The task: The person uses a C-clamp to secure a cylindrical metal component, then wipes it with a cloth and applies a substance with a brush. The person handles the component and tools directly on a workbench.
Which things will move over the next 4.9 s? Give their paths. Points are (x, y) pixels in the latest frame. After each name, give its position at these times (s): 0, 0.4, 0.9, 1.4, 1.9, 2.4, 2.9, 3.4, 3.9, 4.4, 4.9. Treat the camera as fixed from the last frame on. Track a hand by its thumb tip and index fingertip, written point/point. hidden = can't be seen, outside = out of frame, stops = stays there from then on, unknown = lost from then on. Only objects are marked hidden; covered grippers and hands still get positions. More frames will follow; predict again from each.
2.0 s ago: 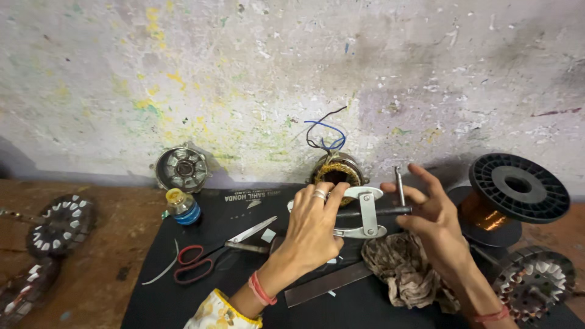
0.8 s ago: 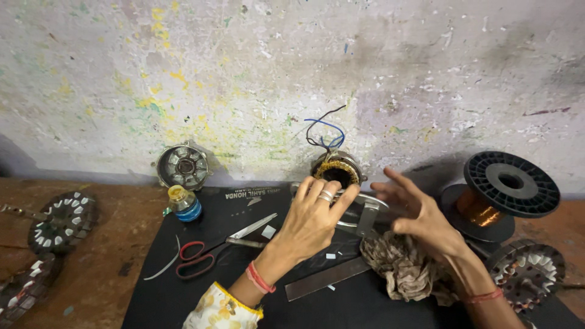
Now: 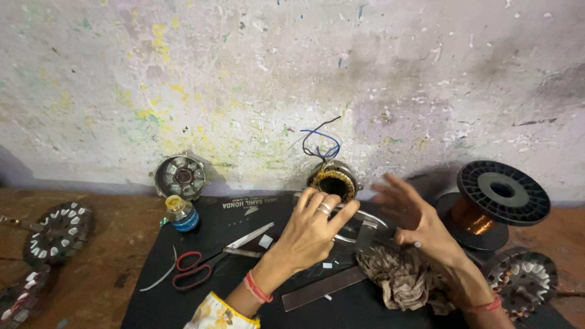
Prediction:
silver two-jaw bearing puller clamp: (358, 228) (368, 244) (359, 223) (351, 212) (359, 229) (359, 238) (364, 233) (358, 233) (352, 235) (348, 238) (341, 229)
cylindrical metal rotor with shaft: (267, 256) (267, 256) (267, 256) (267, 256) (267, 256) (267, 256) (285, 241) (281, 219) (282, 224) (282, 232) (284, 221)
left hand: (328, 224)/(355, 200) (342, 235)/(368, 213) (329, 216)/(350, 192) (319, 217)/(339, 183) (335, 245)/(355, 193) (283, 284)/(286, 217) (281, 271)/(288, 231) (286, 247)/(281, 206) (294, 266)/(302, 211) (294, 248)/(305, 214) (291, 226)/(294, 203)
right hand: (399, 238)/(387, 176) (374, 266)/(367, 223) (388, 219)/(365, 224) (382, 229)/(379, 214) (377, 233)/(366, 216) (381, 232)/(374, 220) (387, 227)/(379, 216) (381, 227)/(375, 219) (375, 228)/(368, 220) (369, 229)/(363, 221) (361, 221)/(355, 213)

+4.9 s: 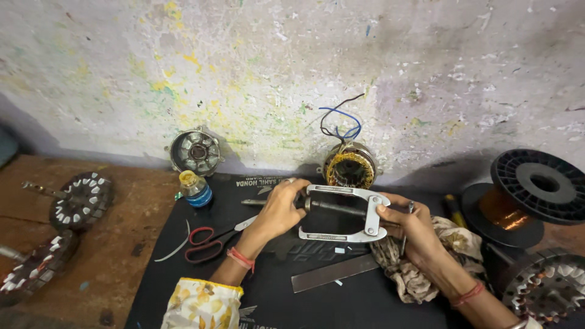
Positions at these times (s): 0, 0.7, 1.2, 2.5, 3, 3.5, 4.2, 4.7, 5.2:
cylindrical metal rotor with shaft: (296, 203) (297, 203) (296, 208) (287, 207) (285, 204) (285, 206) (281, 208) stops
left hand: (304, 208)/(309, 184) (300, 251)/(311, 186) (303, 237)/(310, 188) (304, 233)/(311, 195) (304, 229)/(310, 194) stops
right hand: (379, 206)/(372, 198) (378, 210)/(372, 202) (377, 212)/(372, 202) (374, 216)/(371, 204) (372, 222)/(373, 202) (373, 216)/(373, 202) (394, 206)/(383, 199) (402, 209)/(400, 192) (398, 274)/(382, 203)

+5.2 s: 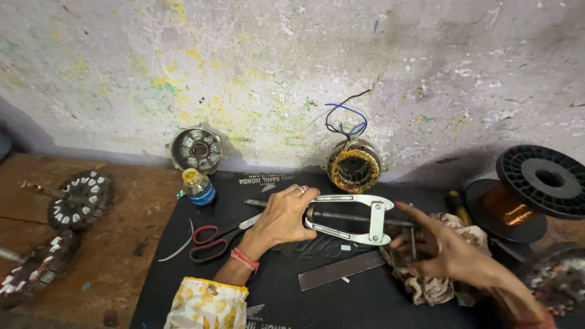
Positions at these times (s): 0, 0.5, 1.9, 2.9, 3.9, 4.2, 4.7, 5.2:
silver two-jaw bearing puller clamp: (360, 219) (361, 223) (350, 217) (351, 214) (352, 219) (353, 218) (352, 221) (381, 222)
cylindrical metal rotor with shaft: (298, 211) (299, 213) (291, 207) (293, 209) (294, 214) (294, 212) (287, 211) (315, 218)
left hand: (312, 230)/(314, 196) (313, 231)/(317, 197) (303, 227)/(307, 191) (314, 236)/(312, 192) (315, 235)/(307, 203) (317, 231)/(314, 193) (291, 242)/(301, 192) (323, 240)/(323, 199)
right hand: (406, 273)/(390, 202) (423, 256)/(411, 196) (406, 234)/(394, 213) (397, 228)/(397, 218) (396, 205)/(397, 216) (400, 201)/(396, 222) (403, 205)/(395, 225) (440, 203)/(434, 209)

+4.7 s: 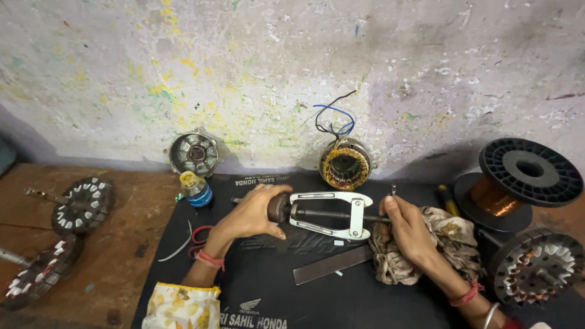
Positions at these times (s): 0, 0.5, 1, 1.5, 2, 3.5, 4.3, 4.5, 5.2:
silver two-jaw bearing puller clamp: (341, 216) (368, 215) (350, 210) (347, 214) (348, 210) (352, 213) (349, 216) (351, 216) (350, 222)
cylindrical metal rotor with shaft: (278, 208) (305, 214) (289, 210) (279, 216) (287, 207) (289, 216) (290, 213) (290, 212) (288, 208)
left hand: (283, 239)/(291, 190) (314, 235)/(312, 196) (297, 222)/(302, 184) (320, 244)/(323, 215) (305, 230)/(301, 200) (324, 230)/(315, 204) (303, 238)/(309, 190) (310, 230)/(309, 184) (306, 224)/(309, 192)
right hand: (388, 198)/(383, 218) (423, 194)/(418, 200) (399, 214)/(400, 211) (391, 214)/(388, 207) (394, 205)/(393, 201) (397, 201)/(395, 204) (392, 193)/(387, 208) (396, 194)/(396, 178) (405, 242)/(390, 183)

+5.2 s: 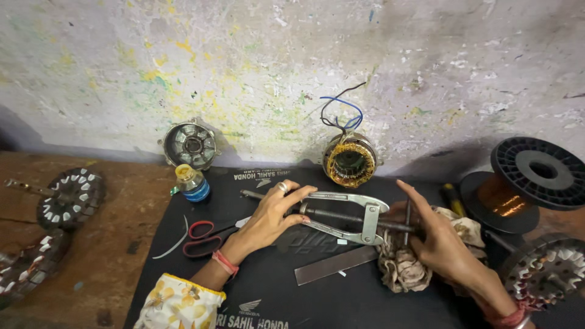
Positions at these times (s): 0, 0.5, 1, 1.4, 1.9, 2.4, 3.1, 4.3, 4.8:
silver two-jaw bearing puller clamp: (355, 219) (353, 223) (352, 221) (350, 226) (350, 233) (349, 233) (356, 215) (356, 213) (353, 208)
crumpled beige cloth: (419, 252) (419, 252) (419, 252) (419, 252) (419, 252) (419, 252) (419, 252) (419, 252) (417, 270)
left hand: (309, 221)/(312, 188) (307, 221)/(311, 189) (303, 247)/(311, 182) (301, 234)/(305, 190) (309, 233)/(312, 195) (305, 224)/(310, 195) (316, 210)/(310, 186) (313, 210)/(310, 185) (311, 205)/(303, 183)
right hand: (411, 240)/(398, 180) (403, 232)/(396, 217) (410, 235)/(395, 216) (385, 242)/(393, 224) (379, 255)/(383, 229) (370, 262)/(388, 238) (388, 206)/(390, 213) (407, 189)/(392, 206) (410, 227)/(405, 214)

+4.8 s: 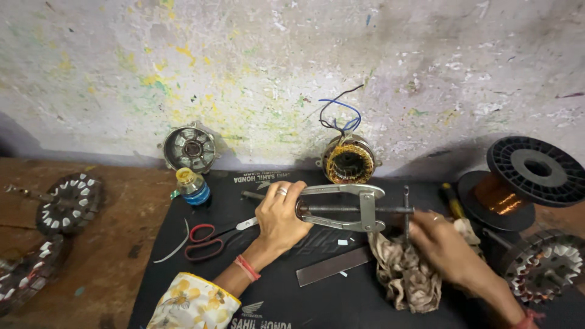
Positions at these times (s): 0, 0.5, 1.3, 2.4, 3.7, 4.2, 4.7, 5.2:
left hand: (311, 205)/(304, 184) (308, 203)/(303, 182) (314, 208)/(312, 186) (316, 209)/(310, 187) (314, 215)/(305, 180) (314, 219)/(311, 180) (293, 209)/(310, 183) (304, 229)/(292, 159)
right hand: (408, 226)/(403, 214) (404, 279)/(412, 234) (501, 256)/outside (521, 251)/(538, 225) (397, 229)/(388, 209) (381, 210)/(385, 207) (387, 230)/(380, 217) (384, 234)/(379, 220)

